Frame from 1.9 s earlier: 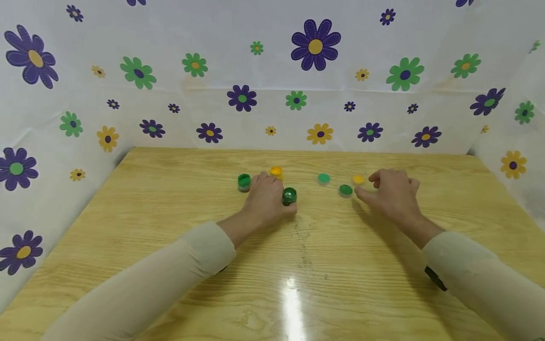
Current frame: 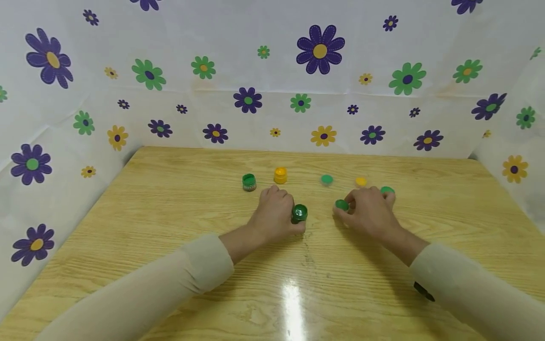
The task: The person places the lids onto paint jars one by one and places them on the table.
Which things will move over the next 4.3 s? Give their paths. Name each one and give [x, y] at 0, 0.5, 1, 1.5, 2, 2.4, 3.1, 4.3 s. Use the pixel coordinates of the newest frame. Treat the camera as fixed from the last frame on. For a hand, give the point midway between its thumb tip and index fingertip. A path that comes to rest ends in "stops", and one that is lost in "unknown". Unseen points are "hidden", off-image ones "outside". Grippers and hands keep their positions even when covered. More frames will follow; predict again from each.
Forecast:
dark green paint jar: [299, 214] [305, 224] [306, 235] [312, 244] [312, 244] [311, 246] [315, 250] [315, 250]
dark green lid: [341, 205] [335, 218] [332, 231] [334, 225] [327, 235] [323, 239] [319, 245] [318, 246]
left hand: [286, 216] [291, 226] [293, 240] [298, 245] [299, 244] [301, 245] stops
right hand: [328, 204] [321, 217] [318, 229] [320, 224] [315, 231] [312, 236] [308, 242] [308, 243]

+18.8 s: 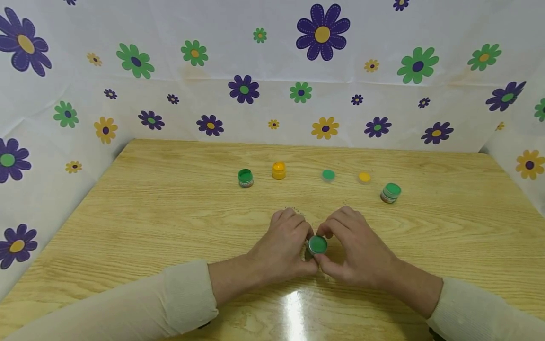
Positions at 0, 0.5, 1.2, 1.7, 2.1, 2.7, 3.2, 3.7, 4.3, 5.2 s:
dark green paint jar: [316, 248] [315, 248] [314, 248] [315, 248] [314, 248] [320, 248] [342, 246] [370, 236] [387, 225] [407, 209]
dark green lid: [318, 244] [317, 244] [317, 243] [317, 244] [317, 244] [323, 243] [344, 241] [373, 231] [390, 221] [410, 204]
left hand: [301, 247] [301, 248] [302, 245] [302, 246] [302, 247] [303, 246] [282, 237] [261, 223] [239, 202] [236, 181]
right hand: [307, 242] [307, 242] [307, 241] [307, 242] [308, 242] [314, 242] [333, 240] [359, 230] [376, 221] [395, 207]

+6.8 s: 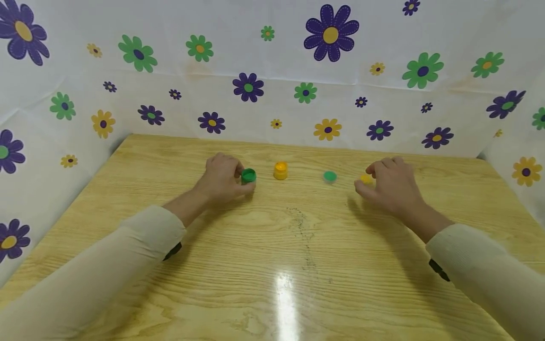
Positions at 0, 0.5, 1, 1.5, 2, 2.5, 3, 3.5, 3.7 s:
green paint jar: [248, 177] [247, 175] [248, 176] [248, 177] [256, 181] [272, 194] [291, 214] [307, 241] [311, 245]
light green lid: [330, 176] [330, 176] [330, 175] [329, 176] [333, 182] [331, 193] [329, 210] [330, 225] [329, 225]
left hand: [242, 181] [240, 179] [242, 180] [242, 181] [249, 186] [264, 198] [281, 217] [294, 243] [297, 246]
right hand: [350, 178] [328, 175] [321, 176] [321, 180] [322, 183] [317, 191] [315, 208] [316, 222] [316, 222]

